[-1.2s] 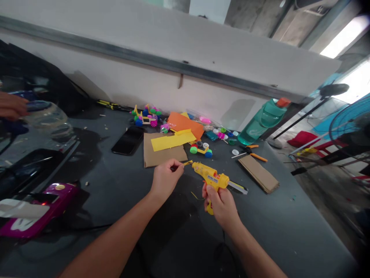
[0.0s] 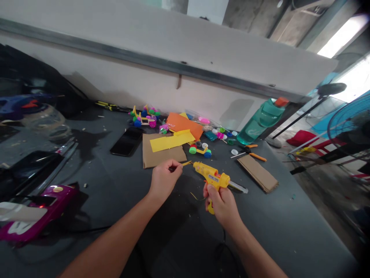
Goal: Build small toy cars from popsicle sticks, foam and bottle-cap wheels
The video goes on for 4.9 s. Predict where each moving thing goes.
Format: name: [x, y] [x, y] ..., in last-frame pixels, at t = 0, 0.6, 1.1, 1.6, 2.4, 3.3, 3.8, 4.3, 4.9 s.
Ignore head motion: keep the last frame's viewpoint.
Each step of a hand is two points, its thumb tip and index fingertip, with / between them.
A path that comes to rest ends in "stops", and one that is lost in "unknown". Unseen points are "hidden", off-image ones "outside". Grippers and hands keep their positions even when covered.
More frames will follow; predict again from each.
yellow hot glue gun: [214, 178] [214, 178] [210, 181] [220, 176] [292, 169] [269, 185] stops
small rolled yellow strip: [186, 164] [185, 164] [186, 163] [185, 162] [174, 151] [190, 163] [194, 167] stops
left hand: [180, 167]/[180, 170] [180, 166]/[180, 170] [180, 165]/[181, 170] [180, 165]/[180, 169] [172, 155]/[170, 159] [185, 166]/[183, 170] [188, 171]/[186, 173] [190, 171]/[188, 174] [190, 170]/[190, 169]
right hand: [207, 184]/[205, 195] [207, 184]/[205, 195] [203, 188]/[201, 199] [212, 182]/[209, 191] [282, 176]/[290, 176] [196, 168]/[195, 166] [200, 168]/[200, 166] stops

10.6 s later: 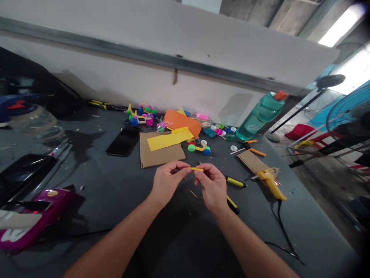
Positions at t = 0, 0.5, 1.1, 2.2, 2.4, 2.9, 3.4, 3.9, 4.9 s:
small rolled yellow strip: [196, 169] [195, 167] [194, 168] [193, 166] [193, 166] [190, 166] [185, 163] [175, 154] [174, 154]
left hand: [190, 169]/[189, 168] [188, 167]/[187, 165] [188, 167]/[186, 166] [186, 166]/[187, 165] [186, 166]/[188, 164] [185, 163]/[185, 163] [188, 167]/[188, 169] [178, 157]/[178, 159] [172, 157]/[173, 159]
right hand: [196, 172]/[198, 169] [199, 170]/[200, 167] [199, 171]/[200, 169] [199, 170]/[199, 168] [199, 169]/[200, 167] [194, 171]/[195, 171] [188, 169]/[189, 173] [219, 137]/[217, 136] [204, 141]/[204, 144]

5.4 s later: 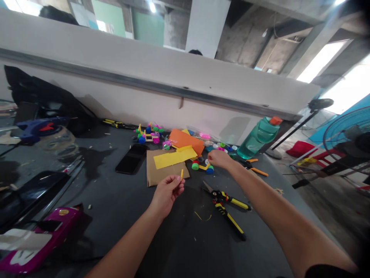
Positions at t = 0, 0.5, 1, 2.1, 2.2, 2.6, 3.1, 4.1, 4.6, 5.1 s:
right hand: [211, 160]/[211, 161] [192, 174]/[190, 172] [192, 175]/[191, 177] [192, 177]/[190, 179] [193, 176]/[191, 177] [194, 176]/[193, 177] [194, 176]/[191, 175] [194, 178]/[191, 179] stops

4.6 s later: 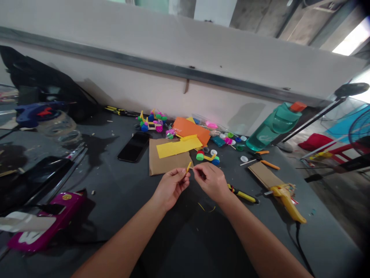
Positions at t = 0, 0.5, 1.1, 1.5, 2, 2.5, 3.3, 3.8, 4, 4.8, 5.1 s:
thin wooden toothpick: [192, 168] [192, 168] [190, 172] [192, 169] [193, 168] [195, 166] [195, 165] [194, 166] [191, 170] [199, 163] [201, 161]
right hand: [197, 171]/[194, 172] [198, 170]/[194, 172] [195, 174]/[192, 176] [197, 172]/[194, 173] [198, 171]/[195, 173] [200, 169]/[197, 170] [200, 168]/[198, 170] [199, 170]/[196, 172] [197, 173]/[194, 175] [200, 165]/[199, 168] [201, 163]/[202, 168]

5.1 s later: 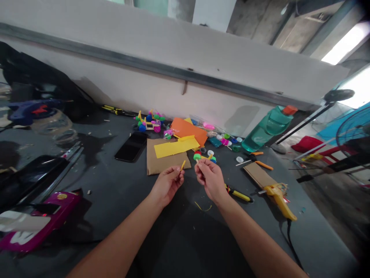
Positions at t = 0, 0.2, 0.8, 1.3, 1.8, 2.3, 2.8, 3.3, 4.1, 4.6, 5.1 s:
small rolled yellow strip: [183, 165] [182, 165] [182, 165] [183, 165] [190, 170] [193, 174] [194, 174] [194, 172] [194, 173] [196, 172] [193, 171]
thin wooden toothpick: [198, 161] [215, 153] [222, 151] hidden hidden hidden hidden hidden hidden hidden hidden
left hand: [181, 170]/[181, 170] [180, 169]/[179, 169] [180, 169]/[180, 169] [180, 169]/[180, 169] [189, 173]/[187, 174] [191, 171]/[193, 179] [193, 176]/[195, 179] [192, 174]/[191, 179] [191, 177]/[191, 179] [192, 178]/[193, 181] [190, 175]/[190, 178]
right hand: [198, 163]/[199, 169] [214, 154]/[215, 161] [224, 152]/[224, 157] [214, 153]/[214, 153] [195, 172]/[193, 163] [198, 169]/[197, 172] [200, 169]/[198, 171] [201, 169]/[195, 171] [197, 171]/[196, 174] [194, 174]/[194, 176] [193, 176]/[190, 169]

